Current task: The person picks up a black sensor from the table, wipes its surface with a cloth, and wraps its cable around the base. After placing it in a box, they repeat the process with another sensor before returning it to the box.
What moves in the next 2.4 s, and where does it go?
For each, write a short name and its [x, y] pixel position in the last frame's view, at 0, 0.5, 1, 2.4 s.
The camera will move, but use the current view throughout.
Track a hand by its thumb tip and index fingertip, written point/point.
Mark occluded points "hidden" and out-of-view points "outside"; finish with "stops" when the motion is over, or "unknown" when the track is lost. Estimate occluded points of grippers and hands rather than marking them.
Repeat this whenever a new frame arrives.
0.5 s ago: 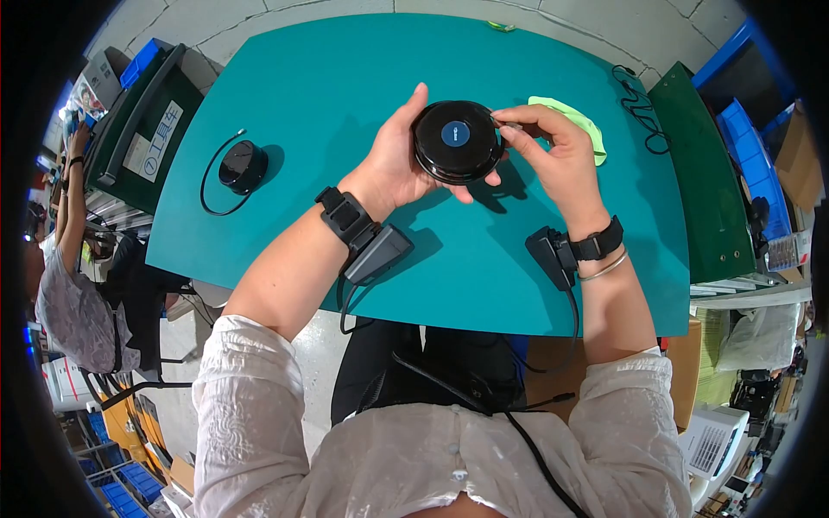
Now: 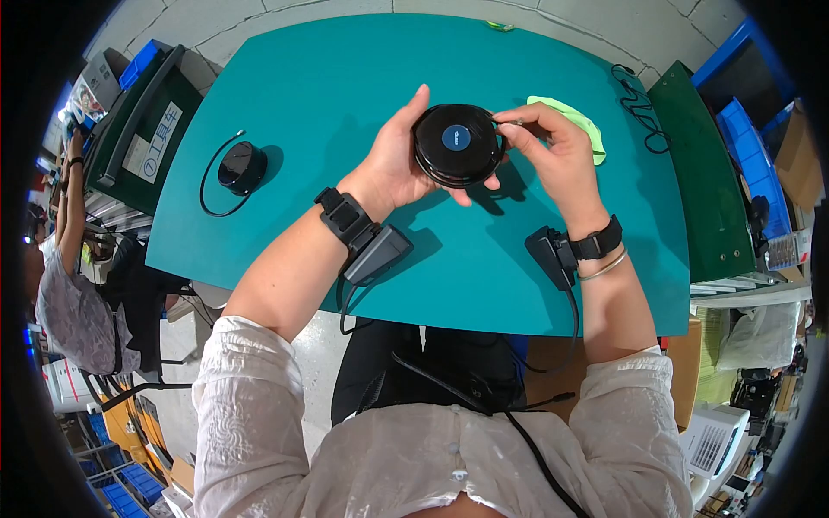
round black sensor with blue label and cable: [457, 144] [463, 157] [466, 159] [456, 145]
left hand: [424, 82]/[492, 117] [435, 89]/[499, 132] [441, 92]/[503, 138] [422, 85]/[492, 116]
right hand: [504, 129]/[497, 122] [513, 118]/[508, 126] [507, 125]/[514, 138] [499, 137]/[498, 126]

